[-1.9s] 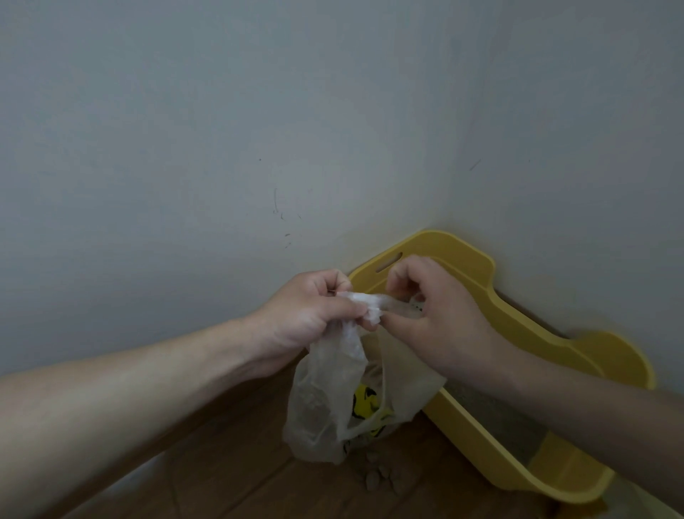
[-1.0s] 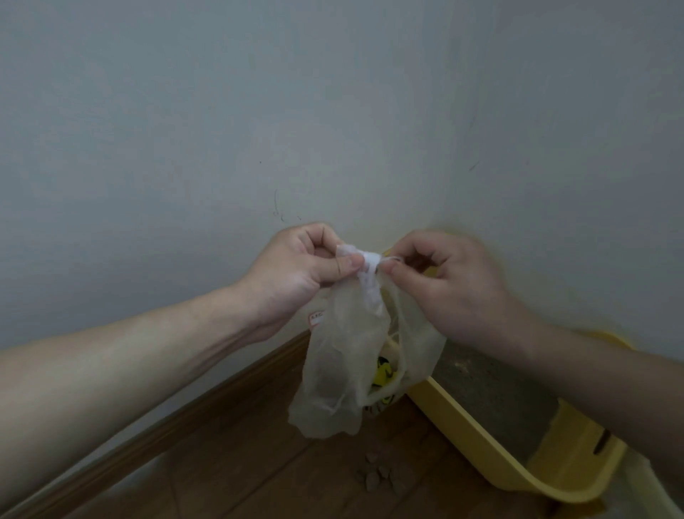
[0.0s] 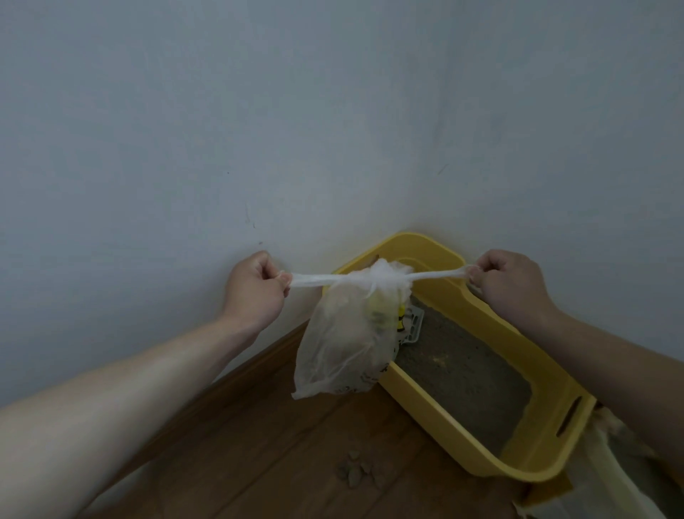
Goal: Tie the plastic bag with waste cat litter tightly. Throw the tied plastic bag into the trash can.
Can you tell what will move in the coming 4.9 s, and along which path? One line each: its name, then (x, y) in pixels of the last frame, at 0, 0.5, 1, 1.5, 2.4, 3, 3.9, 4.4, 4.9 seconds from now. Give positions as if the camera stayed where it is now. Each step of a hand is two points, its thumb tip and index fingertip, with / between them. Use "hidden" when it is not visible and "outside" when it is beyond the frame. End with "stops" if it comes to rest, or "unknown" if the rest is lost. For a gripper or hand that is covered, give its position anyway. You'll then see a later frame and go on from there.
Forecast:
translucent white plastic bag: (353, 330) (355, 339) (356, 340) (353, 352) (365, 354) (367, 320) (424, 32) hidden hidden
left hand: (284, 273)/(274, 284) (280, 286)/(271, 299) (286, 255)/(284, 264) (335, 246)/(333, 246) (384, 260)/(385, 240) (379, 364)/(350, 275) (431, 159)/(395, 106) unknown
right hand: (469, 264)/(472, 281) (478, 278)/(480, 294) (477, 258)/(471, 257) (443, 248)/(435, 233) (375, 256)/(373, 242) (388, 213)/(377, 188) outside unknown

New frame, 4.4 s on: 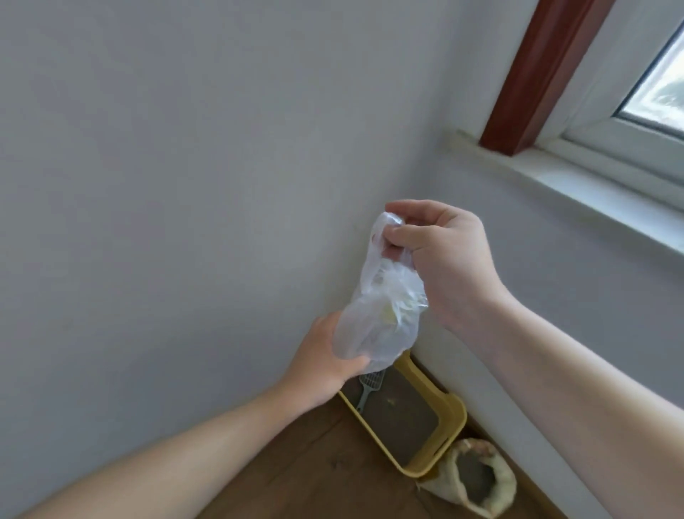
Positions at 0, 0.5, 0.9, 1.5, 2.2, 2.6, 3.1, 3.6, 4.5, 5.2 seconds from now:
translucent white plastic bag: (382, 314) (361, 286) hidden hidden hidden hidden hidden hidden hidden hidden
left hand: (372, 356)/(370, 325) (359, 347)/(330, 298) outside unknown
right hand: (387, 237)/(385, 212) (319, 61)/outside unknown

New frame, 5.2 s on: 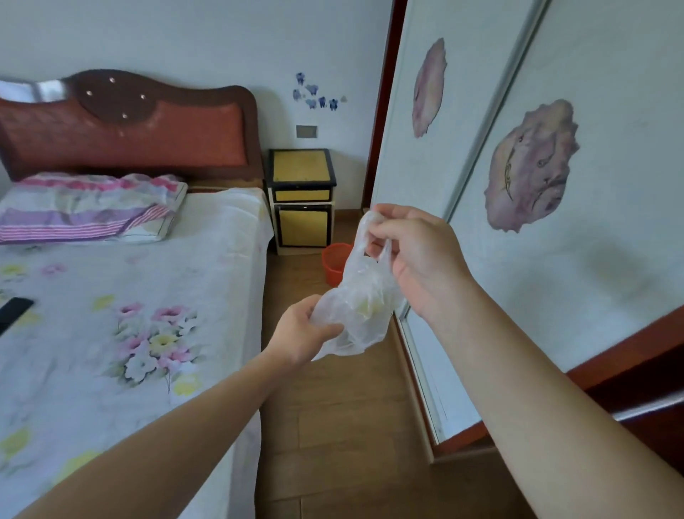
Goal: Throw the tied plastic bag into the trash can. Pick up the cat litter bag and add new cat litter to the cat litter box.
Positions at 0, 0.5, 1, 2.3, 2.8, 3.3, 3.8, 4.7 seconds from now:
translucent white plastic bag: (360, 303) (350, 213) (333, 178) (347, 222) (343, 259) (341, 264) stops
left hand: (342, 326)/(341, 306) (340, 214)/(337, 203) (321, 165)/(319, 159) (340, 205)/(342, 202) (335, 245)/(338, 242) (336, 249)/(335, 248) (336, 225)/(333, 225) (328, 140)/(328, 140)
right hand: (370, 232)/(370, 211) (356, 127)/(354, 117) (330, 103)/(330, 96) (350, 173)/(350, 169) (346, 221)/(347, 217) (346, 235)/(345, 234) (349, 221)/(350, 221) (349, 141)/(353, 144)

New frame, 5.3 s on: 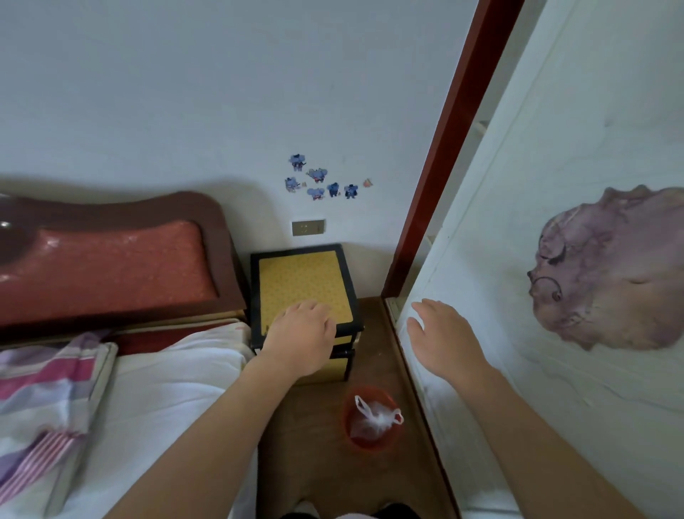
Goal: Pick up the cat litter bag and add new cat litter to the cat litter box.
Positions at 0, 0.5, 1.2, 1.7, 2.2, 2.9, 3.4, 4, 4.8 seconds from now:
left hand: (330, 316)/(329, 308) (300, 331)/(296, 333) outside/(202, 499) unknown
right hand: (409, 314)/(411, 298) (395, 323)/(392, 312) (343, 438)/(329, 406) outside unknown

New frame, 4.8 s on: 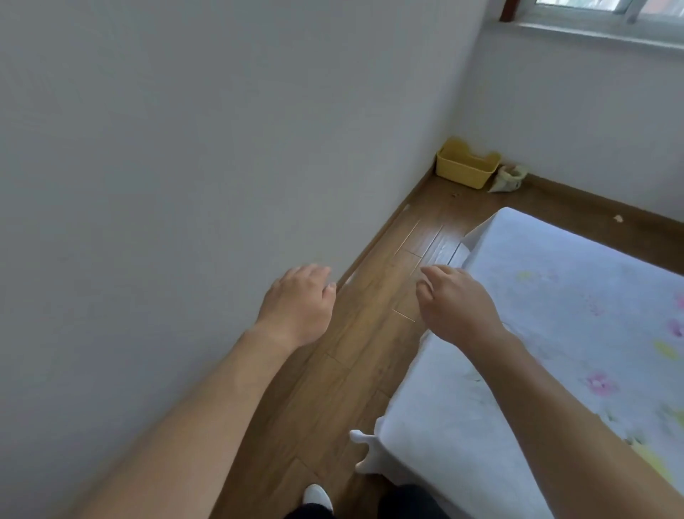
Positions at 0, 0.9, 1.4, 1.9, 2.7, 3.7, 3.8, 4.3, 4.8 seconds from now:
left hand: (328, 282)/(327, 274) (388, 158)/(387, 161) (413, 114)/(411, 123) (459, 77)/(457, 84) (506, 51)/(505, 57) (539, 58)/(538, 61) (540, 64)/(538, 66) (528, 121)/(530, 121) (508, 173)/(515, 169)
right hand: (427, 281)/(435, 298) (455, 176)/(455, 188) (466, 132)/(464, 142) (506, 97)/(513, 94) (544, 61)/(544, 70) (568, 63)/(568, 70) (566, 68)/(566, 76) (548, 124)/(548, 130) (525, 167)/(527, 169)

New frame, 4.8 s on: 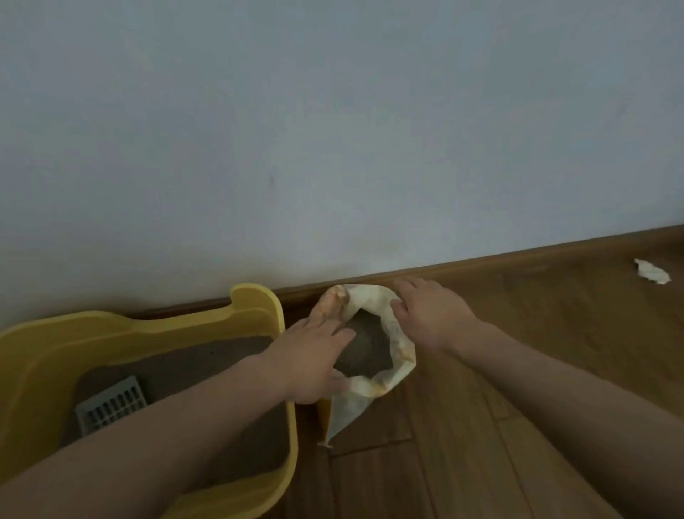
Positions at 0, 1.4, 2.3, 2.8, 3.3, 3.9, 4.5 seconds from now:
open white and orange cat litter bag: (363, 353) (387, 345) (264, 384) (230, 396) (320, 389) (259, 394) (249, 396)
left hand: (353, 379)/(361, 325) (357, 382)/(363, 377) (226, 429)/(226, 418) (191, 443)/(191, 433) (281, 438)/(284, 424) (223, 457)/(226, 438) (212, 456)/(215, 438)
right hand: (393, 299)/(397, 288) (425, 248)/(417, 246) (265, 266)/(245, 256) (210, 265)/(189, 261) (301, 260)/(287, 254) (195, 282)/(186, 275) (146, 295)/(151, 278)

